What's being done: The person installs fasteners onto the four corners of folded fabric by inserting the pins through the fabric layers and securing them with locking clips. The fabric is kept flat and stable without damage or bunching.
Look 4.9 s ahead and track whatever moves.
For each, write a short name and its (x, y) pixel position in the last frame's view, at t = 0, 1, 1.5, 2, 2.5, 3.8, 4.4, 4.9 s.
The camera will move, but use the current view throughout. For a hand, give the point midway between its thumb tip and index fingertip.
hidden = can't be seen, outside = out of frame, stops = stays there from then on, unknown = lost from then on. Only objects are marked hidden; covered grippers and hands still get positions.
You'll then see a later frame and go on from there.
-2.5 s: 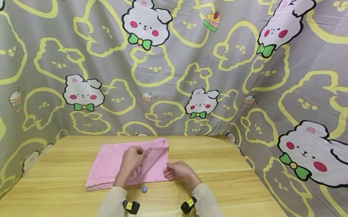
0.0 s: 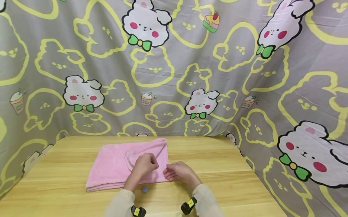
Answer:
left hand: (156, 167) (160, 180) (159, 173) (163, 174) (163, 172) stops
right hand: (164, 171) (165, 171) (164, 171) (164, 171) (173, 163) (171, 175) (173, 174) (172, 177)

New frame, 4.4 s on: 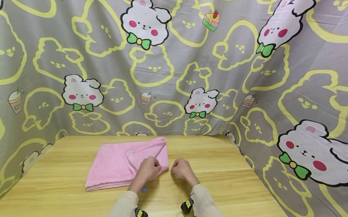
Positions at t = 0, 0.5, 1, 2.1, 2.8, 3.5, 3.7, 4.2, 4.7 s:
right hand: (173, 173) (172, 176) (171, 172) (164, 172) (163, 175) stops

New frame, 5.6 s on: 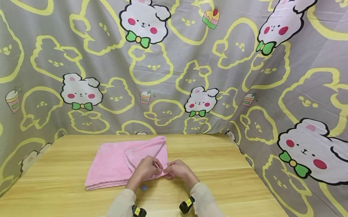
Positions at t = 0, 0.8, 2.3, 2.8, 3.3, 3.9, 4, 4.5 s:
blue round fastener cap: (144, 187) (144, 187) (144, 188) (144, 189) (151, 176) (158, 163) stops
left hand: (160, 173) (161, 171) (144, 186) (143, 187) unknown

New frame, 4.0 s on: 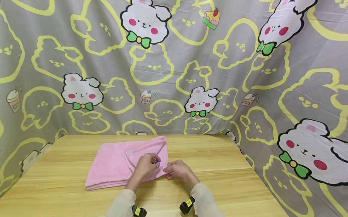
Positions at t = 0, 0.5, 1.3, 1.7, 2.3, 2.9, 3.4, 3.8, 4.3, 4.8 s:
blue round fastener cap: (158, 163) (160, 165) (161, 165) (160, 166) (162, 166) stops

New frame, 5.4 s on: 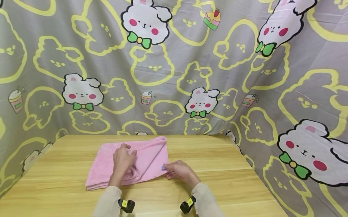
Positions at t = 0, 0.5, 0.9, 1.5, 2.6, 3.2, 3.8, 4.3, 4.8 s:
clear plastic locking clip: (130, 153) (130, 154) (131, 153) (134, 151) (155, 156) (163, 164) (164, 168) stops
left hand: (132, 150) (128, 154) (130, 157) (131, 154) (153, 156) (163, 164) (161, 162) (162, 166) (168, 168)
right hand: (162, 170) (162, 170) (162, 171) (162, 171) (166, 175) (168, 171) (167, 166) (168, 167) (170, 167)

